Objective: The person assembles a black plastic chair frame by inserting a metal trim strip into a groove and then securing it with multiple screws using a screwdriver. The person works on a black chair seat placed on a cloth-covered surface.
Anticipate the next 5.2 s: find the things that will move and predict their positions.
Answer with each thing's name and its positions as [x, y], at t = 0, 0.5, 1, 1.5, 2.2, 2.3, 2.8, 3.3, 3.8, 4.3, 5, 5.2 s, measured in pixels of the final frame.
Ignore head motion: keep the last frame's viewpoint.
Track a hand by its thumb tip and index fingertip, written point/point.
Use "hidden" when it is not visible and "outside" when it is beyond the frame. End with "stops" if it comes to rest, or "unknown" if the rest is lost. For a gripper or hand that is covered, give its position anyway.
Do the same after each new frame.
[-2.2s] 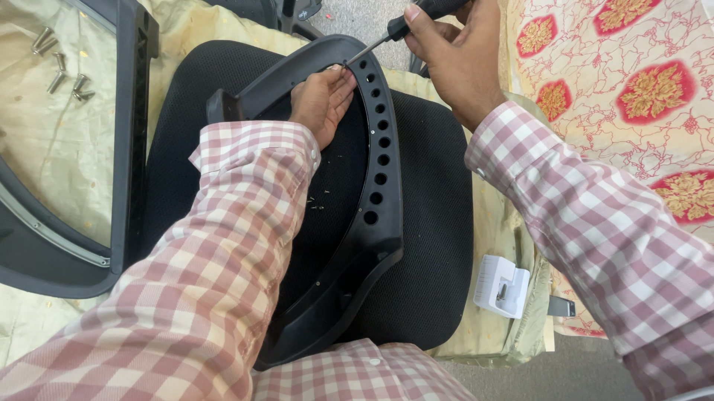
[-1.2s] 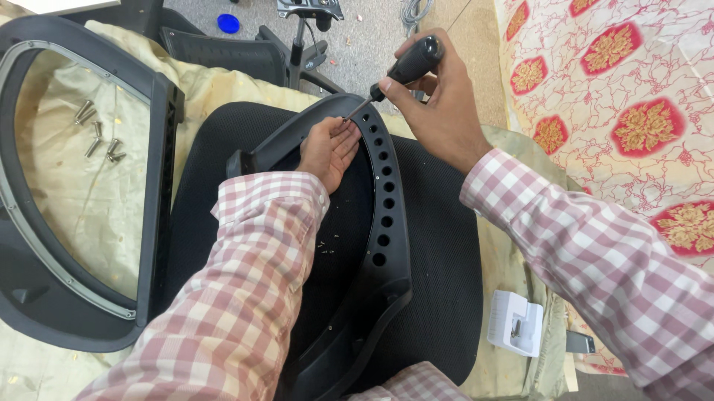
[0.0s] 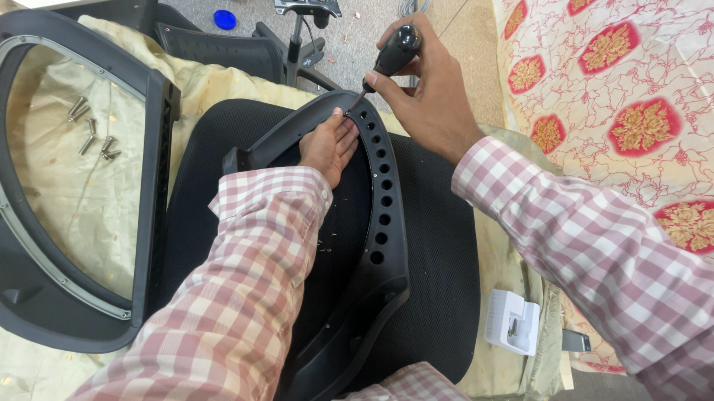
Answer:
black-handled screwdriver: [383, 69] [383, 70] [382, 70] [358, 62] [351, 55] [351, 53] [340, 57] [343, 59] [347, 57] [354, 60] [360, 57] [359, 51]
right hand: [367, 77]/[386, 46] [369, 76]/[387, 48] [368, 77]/[386, 45] [362, 64]/[360, 15] [342, 53]/[353, 16] [344, 49]/[352, 13] [341, 49]/[347, 20] [344, 50]/[359, 29] [355, 56]/[358, 33] [338, 50]/[358, 26] [354, 62]/[377, 25] [342, 59]/[366, 2]

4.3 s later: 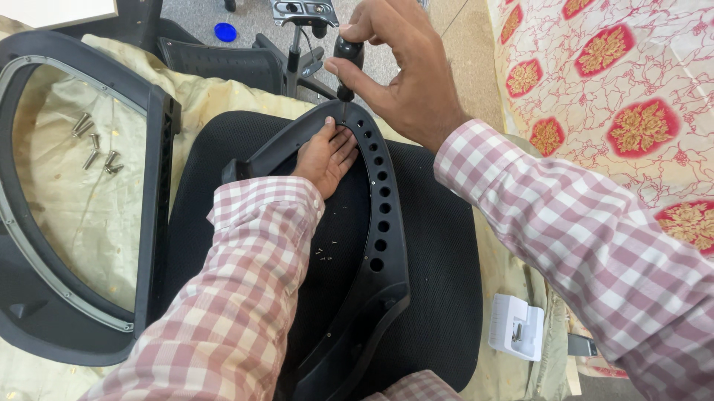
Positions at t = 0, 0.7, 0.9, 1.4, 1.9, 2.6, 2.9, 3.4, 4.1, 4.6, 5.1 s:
black-handled screwdriver: [347, 74] [353, 70] [353, 64] [353, 67] [345, 64] [346, 68] [354, 62] [357, 63] [363, 66] [352, 66] [347, 80]
right hand: [331, 64]/[350, 41] [348, 76]/[369, 40] [336, 72]/[357, 17] [347, 80]/[346, 18] [340, 91]/[340, 20] [338, 98]/[344, 29] [347, 89]/[364, 14] [347, 87]/[369, 16] [352, 94]/[376, 16] [342, 94]/[359, 14] [342, 105]/[351, 35]

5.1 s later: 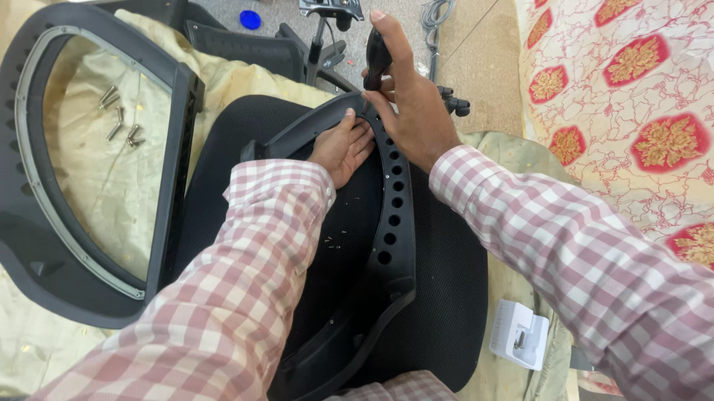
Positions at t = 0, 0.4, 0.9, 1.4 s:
right hand: [366, 93]/[384, 21] [361, 93]/[377, 26] [367, 96]/[386, 37] [370, 93]/[391, 29]

